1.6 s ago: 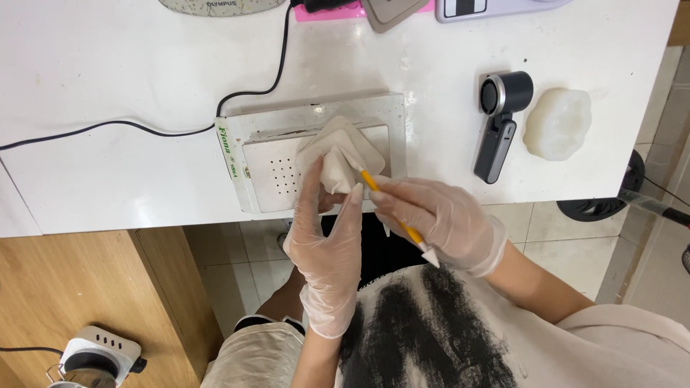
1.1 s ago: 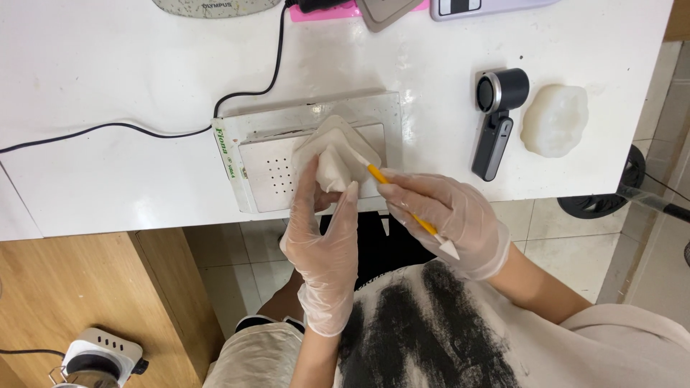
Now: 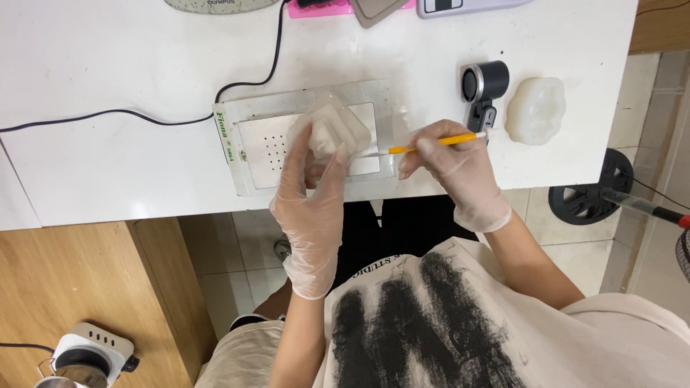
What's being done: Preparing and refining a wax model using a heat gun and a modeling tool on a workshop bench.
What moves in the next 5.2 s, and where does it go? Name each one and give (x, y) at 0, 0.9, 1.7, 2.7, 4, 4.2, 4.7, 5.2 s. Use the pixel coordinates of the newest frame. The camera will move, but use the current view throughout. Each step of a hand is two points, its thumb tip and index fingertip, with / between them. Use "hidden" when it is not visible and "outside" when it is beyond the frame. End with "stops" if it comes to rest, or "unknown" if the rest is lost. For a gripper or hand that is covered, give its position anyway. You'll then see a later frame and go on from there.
yellow modeling tool with white tips: (428, 144) (423, 143) (406, 107) (310, 55) (379, 58) (367, 60) (330, 50) (334, 51)
right hand: (420, 144)/(415, 141) (401, 143)/(412, 143) (384, 121)/(388, 118) (303, 84)/(323, 81) (363, 85)/(359, 86) (350, 83)/(352, 83) (323, 70)/(332, 78) (324, 67)/(337, 78)

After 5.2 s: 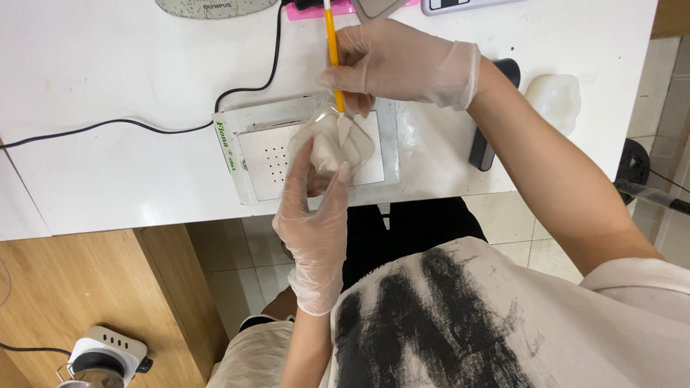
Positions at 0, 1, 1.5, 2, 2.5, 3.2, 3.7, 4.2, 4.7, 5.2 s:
yellow modeling tool with white tips: (334, 59) (422, 204) (392, 198) (388, 206) (382, 210) (383, 210) (383, 208) (379, 205) (389, 206) (385, 210)
right hand: (324, 77)/(339, 87) (394, 185)/(403, 177) (364, 178)/(374, 166) (362, 185)/(367, 169) (359, 196)/(359, 175) (360, 198)/(362, 181) (361, 195)/(361, 178) (358, 195)/(357, 175) (363, 192)/(363, 175) (363, 199)/(364, 182)

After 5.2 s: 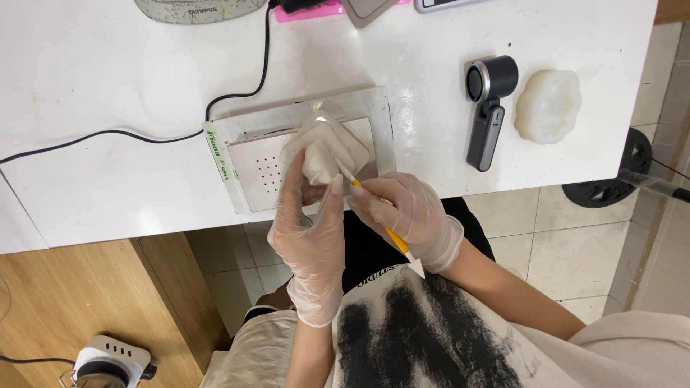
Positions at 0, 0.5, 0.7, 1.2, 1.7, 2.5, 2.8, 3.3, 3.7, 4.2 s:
right hand: (358, 206)/(357, 191) (357, 196)/(354, 181) (357, 200)/(351, 180) (359, 200)/(351, 179) (358, 200)/(350, 182) (364, 207)/(367, 193) (371, 215)/(366, 194) (375, 213)/(362, 192) (365, 214)/(361, 193) (371, 213)/(366, 193)

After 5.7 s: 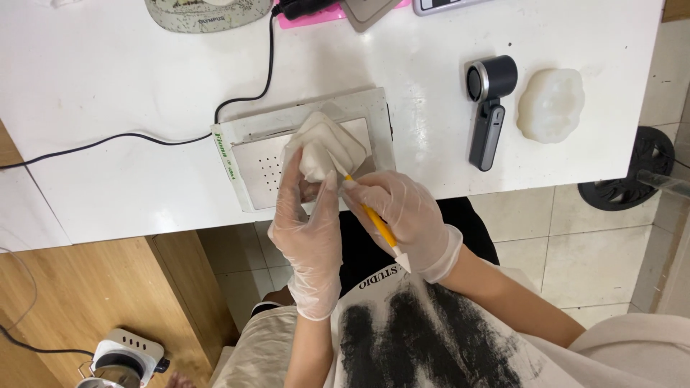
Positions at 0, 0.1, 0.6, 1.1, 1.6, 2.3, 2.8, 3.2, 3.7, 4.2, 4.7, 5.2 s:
yellow modeling tool with white tips: (371, 212) (377, 212) (382, 214) (390, 206) (367, 201) (380, 223) (398, 207) (386, 203) (396, 203) (393, 219) (398, 210) (391, 223)
white wax model on clear square base: (323, 151) (322, 153) (322, 150) (323, 152) (320, 151) (316, 158) (330, 178) (326, 187) (326, 185) (315, 196) (329, 182) (336, 163)
left hand: (330, 179)/(295, 148) (330, 179)/(295, 148) (330, 178)/(295, 146) (331, 178)/(296, 148) (330, 179)/(294, 149) (327, 179)/(293, 149) (318, 205)/(286, 170) (358, 211)/(279, 185) (354, 199)/(276, 168) (347, 198)/(298, 152) (321, 196)/(295, 151) (330, 182)/(304, 148)
right hand: (356, 204)/(357, 185) (360, 205)/(359, 186) (360, 205)/(364, 191) (361, 190)/(370, 183) (348, 194)/(349, 176) (357, 208)/(365, 203) (373, 199)/(377, 191) (368, 196)/(371, 189) (370, 197)/(374, 189) (367, 207)/(363, 198) (382, 196)/(372, 192) (372, 202)/(367, 194)

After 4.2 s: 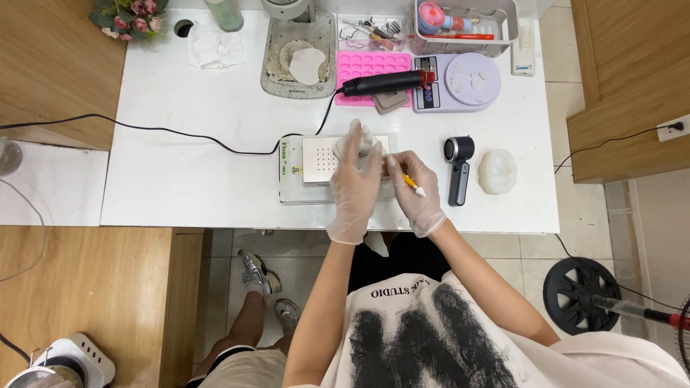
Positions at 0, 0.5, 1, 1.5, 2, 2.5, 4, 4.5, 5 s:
yellow modeling tool with white tips: (405, 177) (410, 166) (407, 156) (403, 161) (410, 155) (409, 162) (409, 155) (416, 156) (399, 148)
white wax model on clear square base: (357, 145) (369, 135) (375, 123) (381, 119) (381, 123) (379, 124) (378, 124) (377, 125) (370, 127)
left hand: (379, 143)/(353, 117) (366, 131)/(350, 119) (372, 126)/(357, 116) (376, 124)/(362, 114) (376, 125)/(361, 116) (375, 127)/(359, 117) (374, 125)/(359, 117) (375, 125)/(359, 118) (358, 140)/(337, 124)
right hand: (390, 160)/(386, 162) (401, 149)/(393, 155) (396, 143)/(394, 134) (393, 147)/(392, 137) (398, 138)/(397, 132) (396, 150)/(396, 139) (396, 141)/(394, 132) (400, 139)/(396, 134) (373, 153)/(391, 138)

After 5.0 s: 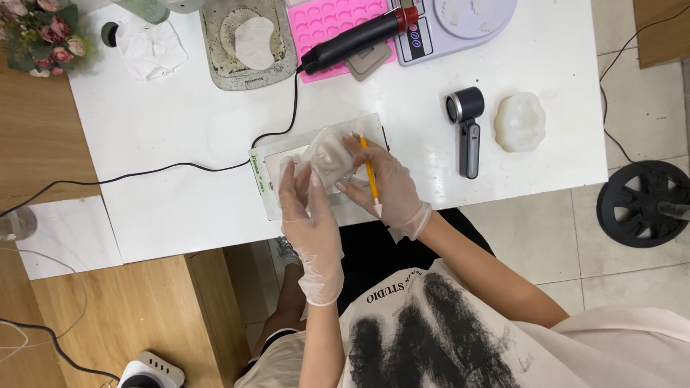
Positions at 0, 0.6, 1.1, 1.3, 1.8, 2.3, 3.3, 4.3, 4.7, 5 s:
yellow modeling tool with white tips: (370, 171) (359, 169) (359, 176) (359, 175) (367, 168) (358, 167) (353, 168) (359, 169) (356, 169) (361, 166)
left hand: (316, 183)/(293, 163) (366, 198)/(298, 174) (367, 185)/(301, 166) (361, 181)/(298, 163) (330, 169)/(293, 147) (329, 145)/(311, 130) (323, 136)/(318, 131) stops
right hand: (342, 183)/(359, 162) (336, 189)/(350, 172) (339, 190)/(347, 174) (339, 190)/(344, 173) (349, 182)/(353, 165) (343, 183)/(347, 162) (340, 186)/(341, 155) (343, 187)/(347, 163) (342, 190)/(343, 165) (346, 186)/(346, 157)

